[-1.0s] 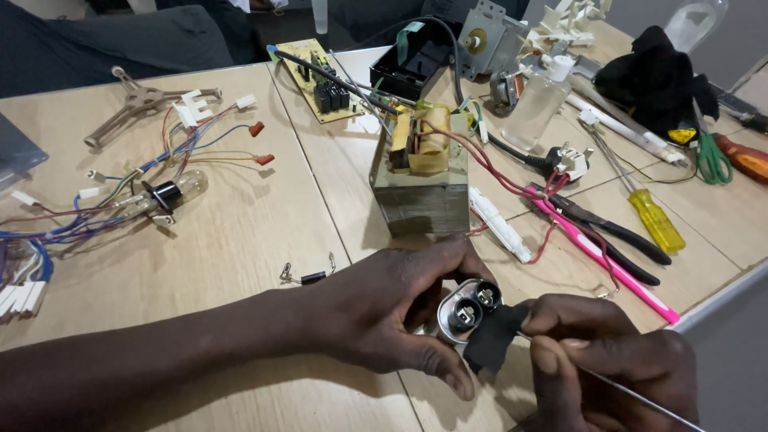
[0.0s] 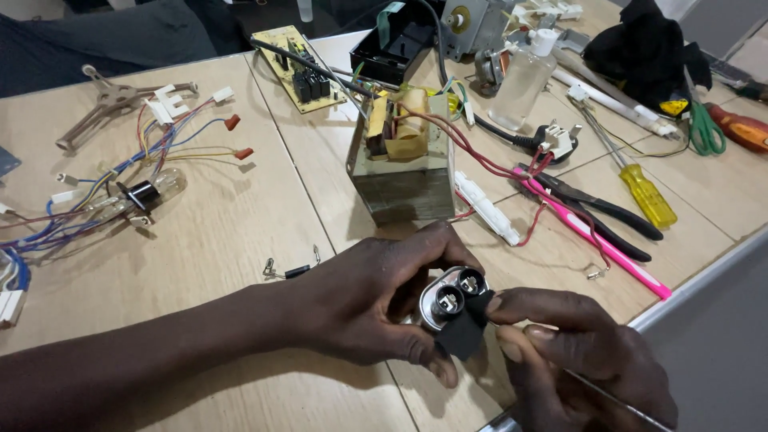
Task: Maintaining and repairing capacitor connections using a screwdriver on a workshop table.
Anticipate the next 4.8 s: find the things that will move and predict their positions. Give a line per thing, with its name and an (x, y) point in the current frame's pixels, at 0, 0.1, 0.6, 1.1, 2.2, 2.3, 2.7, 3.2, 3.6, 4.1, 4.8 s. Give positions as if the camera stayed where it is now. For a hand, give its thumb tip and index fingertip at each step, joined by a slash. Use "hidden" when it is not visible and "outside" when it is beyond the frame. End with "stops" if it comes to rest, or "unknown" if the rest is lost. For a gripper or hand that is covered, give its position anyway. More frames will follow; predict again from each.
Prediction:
small black cloth scrap: (466, 328) (464, 329) (513, 315) (473, 325) (472, 327) (472, 330) (470, 327) (501, 318) (471, 326) (461, 343) (442, 328)
thin metal rod: (586, 382) (579, 386) (650, 372) (551, 388) (587, 349) (595, 351) (594, 374) (623, 332) (616, 336) (607, 337) (569, 378)
left hand: (446, 377)/(469, 279) (444, 378)/(469, 283) (449, 375)/(475, 282) (449, 375)/(476, 279) (446, 375)/(473, 286) (448, 371)/(479, 287) (447, 371)/(478, 287) (450, 365)/(483, 290) (449, 375)/(480, 293) (437, 354)/(484, 275) (439, 331)/(461, 297)
right hand: (511, 321)/(519, 334) (515, 327)/(500, 325) (591, 329)/(616, 332) (502, 338)/(515, 347) (537, 315)/(553, 330) (535, 330)/(564, 328) (516, 333)/(544, 333) (540, 302)/(558, 317) (511, 319)/(523, 320) (511, 324)/(533, 326) (486, 309)/(506, 343)

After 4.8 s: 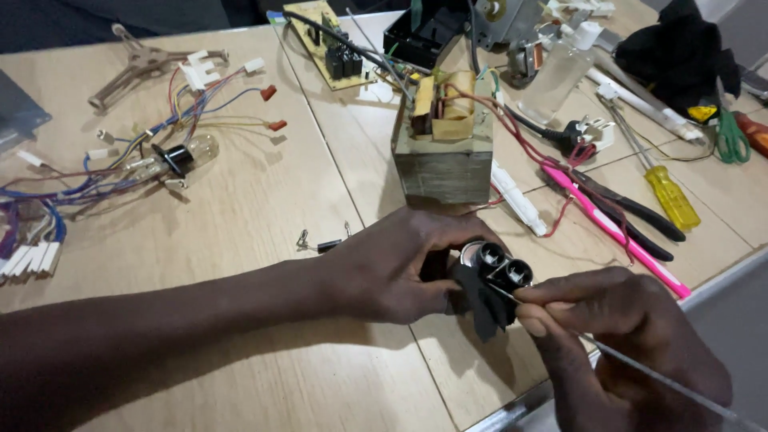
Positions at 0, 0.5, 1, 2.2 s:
small black cloth scrap: (485, 301) (488, 298) (506, 310) hidden
thin metal rod: (612, 353) (572, 378) (580, 379) (655, 317)
left hand: (486, 302)/(503, 274) (481, 300)/(485, 271) (488, 319)/(469, 262) (494, 326)/(475, 261)
right hand: (529, 285)/(549, 318) (527, 330)/(542, 326) (566, 346)/(549, 307) (611, 282)/(620, 304)

